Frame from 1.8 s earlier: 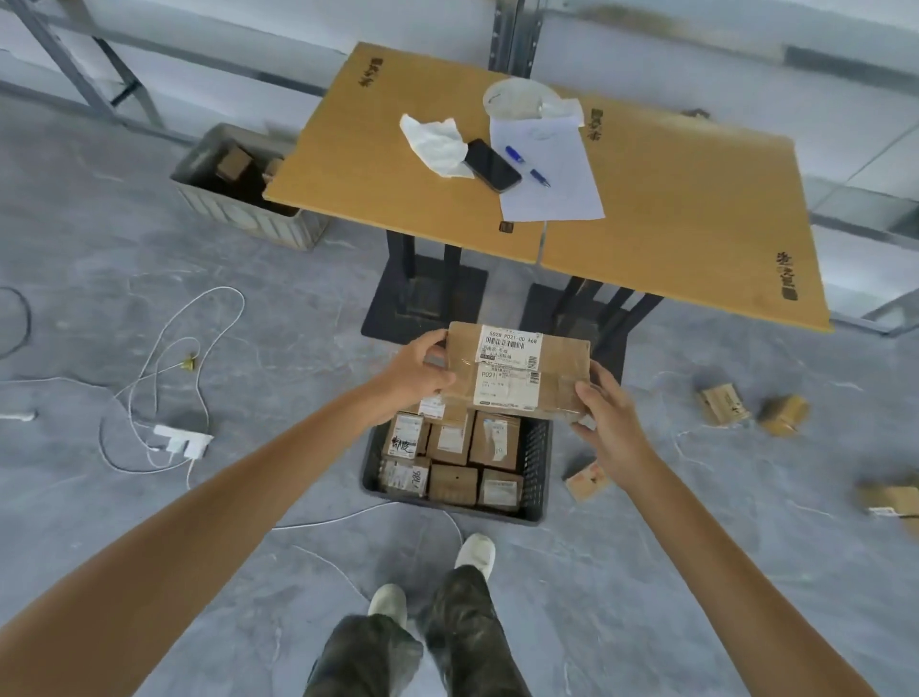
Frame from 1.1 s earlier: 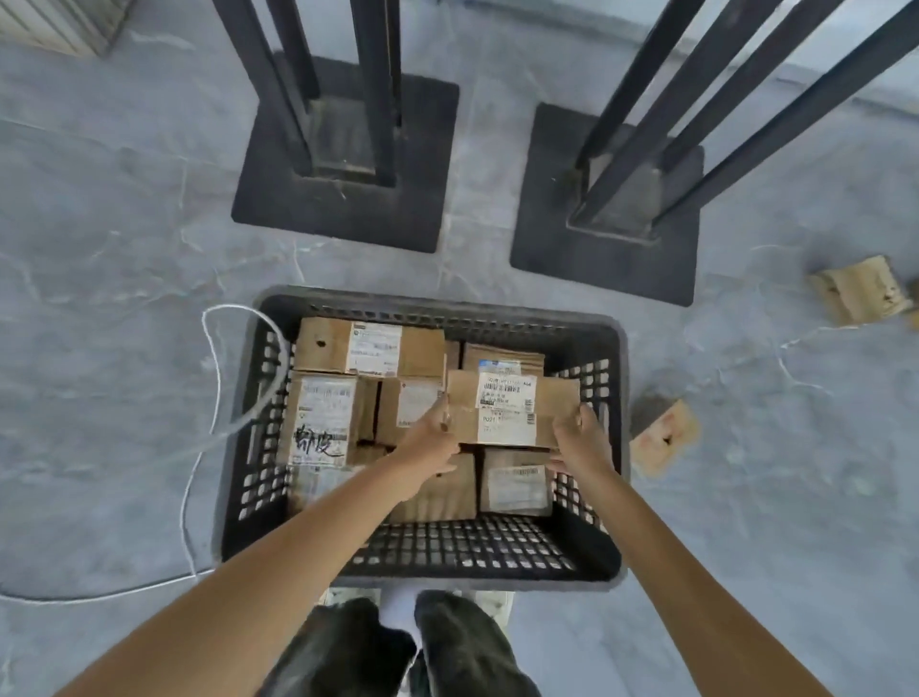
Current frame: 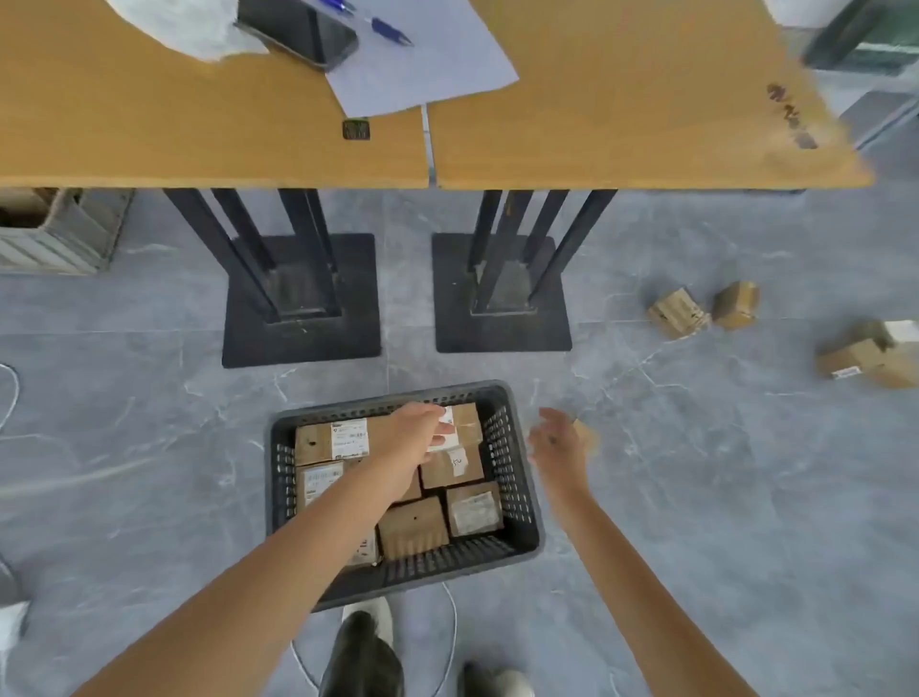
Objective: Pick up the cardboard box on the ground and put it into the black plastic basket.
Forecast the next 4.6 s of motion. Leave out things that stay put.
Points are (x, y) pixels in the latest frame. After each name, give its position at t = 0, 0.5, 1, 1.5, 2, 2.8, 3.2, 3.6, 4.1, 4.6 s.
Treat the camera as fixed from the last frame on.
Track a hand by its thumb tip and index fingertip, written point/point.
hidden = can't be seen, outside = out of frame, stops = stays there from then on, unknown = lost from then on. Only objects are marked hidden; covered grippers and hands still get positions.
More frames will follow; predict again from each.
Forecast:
small cardboard box marked 9500: (850, 359) (850, 359) (850, 359) (850, 359) (850, 359) (850, 359) (850, 359) (850, 359) (854, 360) outside
left hand: (436, 413)/(447, 410) (655, 568)/(658, 532) unknown
right hand: (533, 428)/(535, 412) outside unknown

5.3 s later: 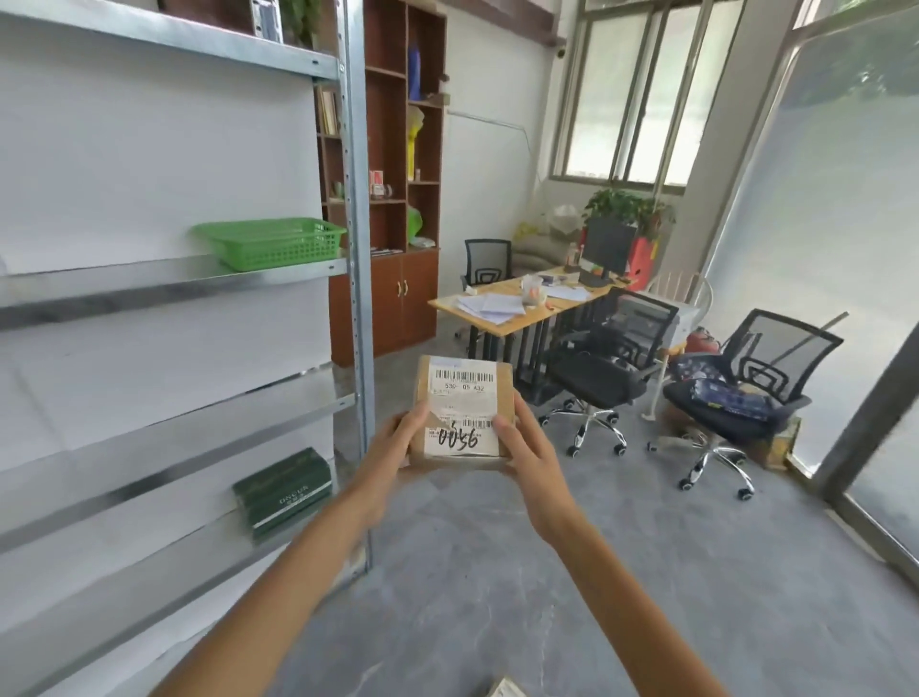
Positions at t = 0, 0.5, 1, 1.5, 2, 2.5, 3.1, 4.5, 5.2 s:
small cardboard box marked 9500: (462, 411) (437, 597) hidden hidden hidden hidden hidden hidden hidden
left hand: (434, 403)/(438, 410) (385, 653)/(405, 608) unknown
right hand: (491, 419)/(499, 384) (491, 611)/(483, 532) unknown

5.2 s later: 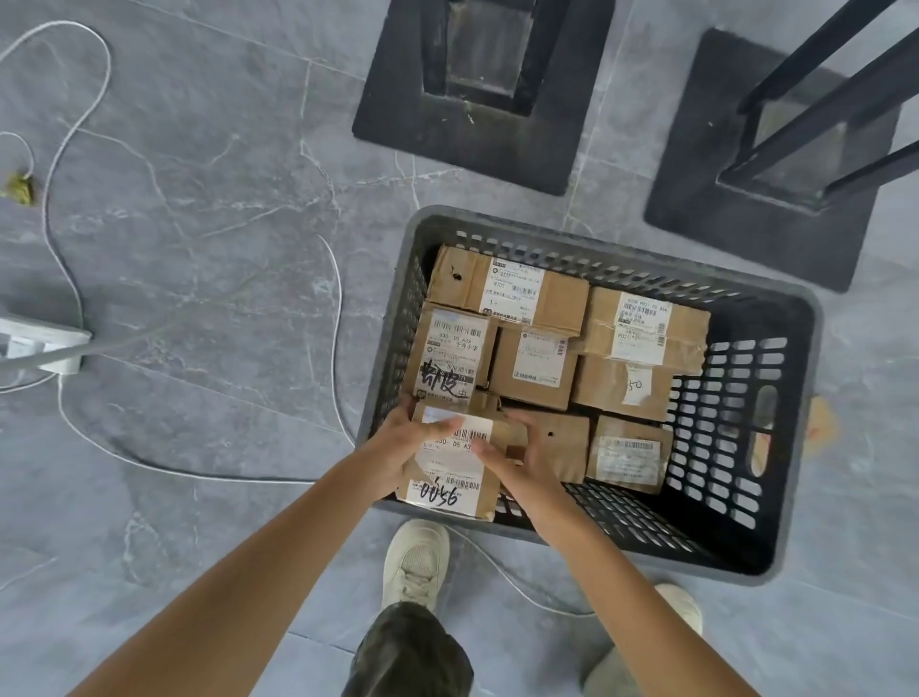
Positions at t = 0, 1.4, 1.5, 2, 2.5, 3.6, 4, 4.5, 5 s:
small cardboard box marked 9500: (454, 461) (525, 362) (526, 363) (633, 396) hidden hidden hidden hidden hidden
left hand: (465, 427)/(441, 401) (467, 423)/(490, 354) (467, 420)/(494, 351) (617, 392)/(630, 298) unknown
right hand: (470, 444)/(500, 415) (533, 362)/(556, 365) (535, 362)/(563, 371) (873, 385)/(874, 359) unknown

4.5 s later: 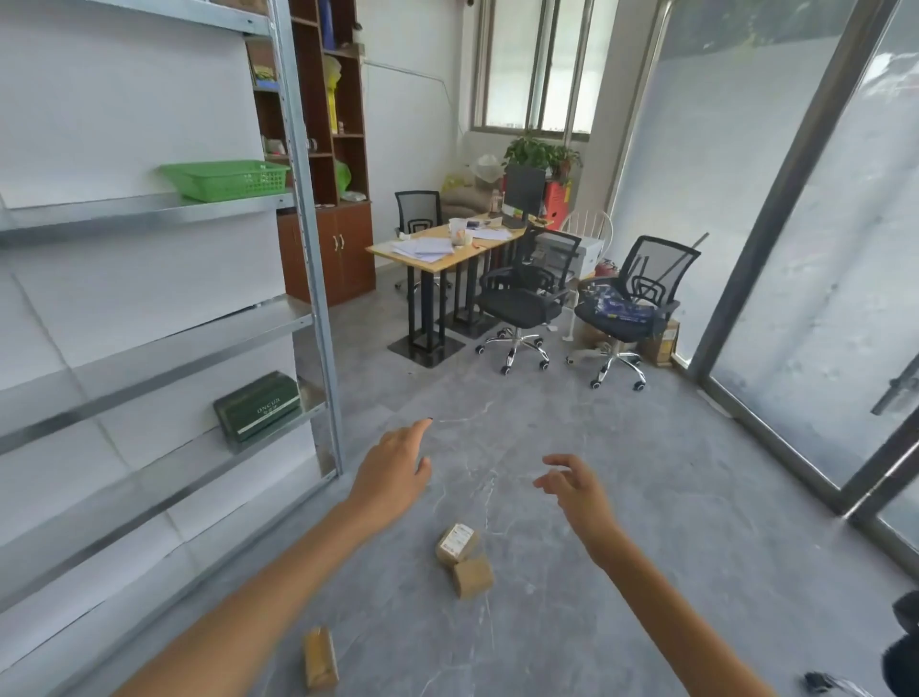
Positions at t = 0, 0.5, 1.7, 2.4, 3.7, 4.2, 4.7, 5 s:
flat cardboard box with large shipping label: (457, 543) (457, 543) (459, 541) (451, 474) (381, 306) (293, 418) (197, 621) outside
left hand: (427, 450)/(425, 411) (427, 367)/(426, 347) (440, 512)/(438, 506) (436, 461)/(436, 456) (387, 310)/(356, 290) (276, 459)/(237, 420) outside outside
right hand: (551, 480)/(541, 465) (515, 394)/(502, 391) (475, 526)/(471, 525) (458, 454)/(464, 445) (414, 307)/(408, 298) (335, 432)/(327, 403) outside/(253, 613) outside

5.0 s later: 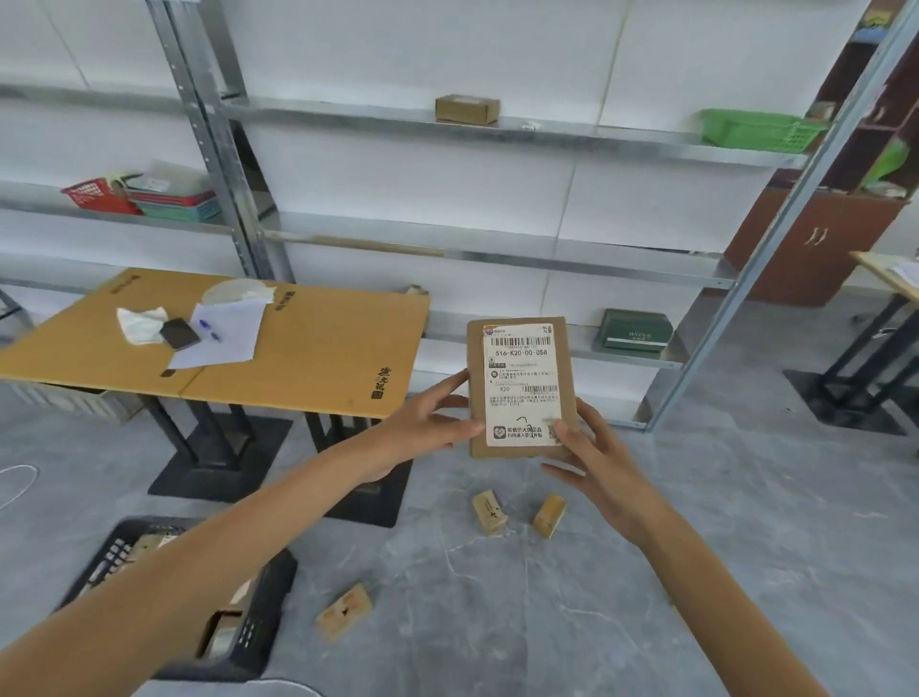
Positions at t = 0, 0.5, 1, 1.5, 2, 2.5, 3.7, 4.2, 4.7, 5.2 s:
flat cardboard box with large shipping label: (521, 387) (213, 442) (46, 437) (79, 425) (83, 486) (106, 613) (120, 617) (125, 631) (130, 631) (119, 638)
left hand: (487, 426)/(477, 369) (163, 496)/(196, 418) (5, 467)/(50, 423) (57, 399)/(69, 382) (44, 485)/(70, 464) (96, 595)/(100, 601) (108, 600)/(111, 599) (103, 636)/(120, 611) (113, 615)/(115, 612) (94, 622)/(103, 609)
right hand: (552, 429)/(552, 393) (247, 489)/(293, 437) (57, 476)/(123, 441) (92, 440)/(124, 427) (118, 472)/(127, 473) (113, 584)/(141, 576) (138, 591)/(142, 593) (150, 598)/(163, 597) (140, 604)/(170, 599) (128, 631)/(150, 614)

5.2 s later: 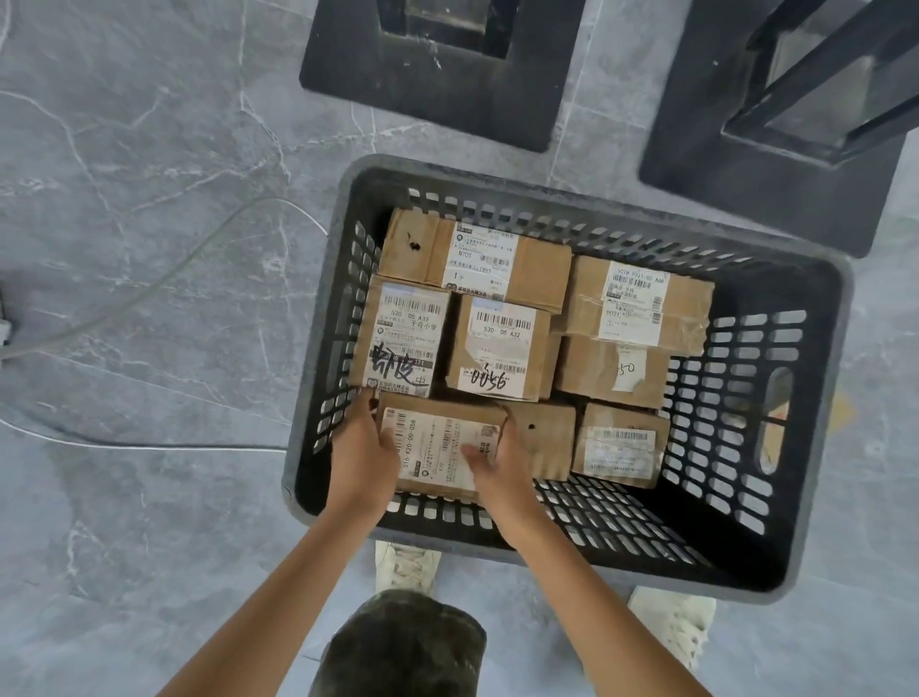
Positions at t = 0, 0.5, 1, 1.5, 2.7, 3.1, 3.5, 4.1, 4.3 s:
flat cardboard box with large shipping label: (439, 448) (387, 442) (383, 442) (456, 447) (473, 482) (473, 482) hidden hidden hidden
black plastic basket: (569, 377) (533, 391) (532, 398) (601, 391) (599, 414) (599, 414) (599, 414) hidden hidden
left hand: (383, 421)/(385, 390) (358, 407)/(329, 356) (276, 382)/(277, 377) (358, 390)/(353, 392) unknown
right hand: (463, 446)/(483, 406) (415, 442)/(439, 413) (440, 454)/(446, 436) (511, 443)/(505, 427) unknown

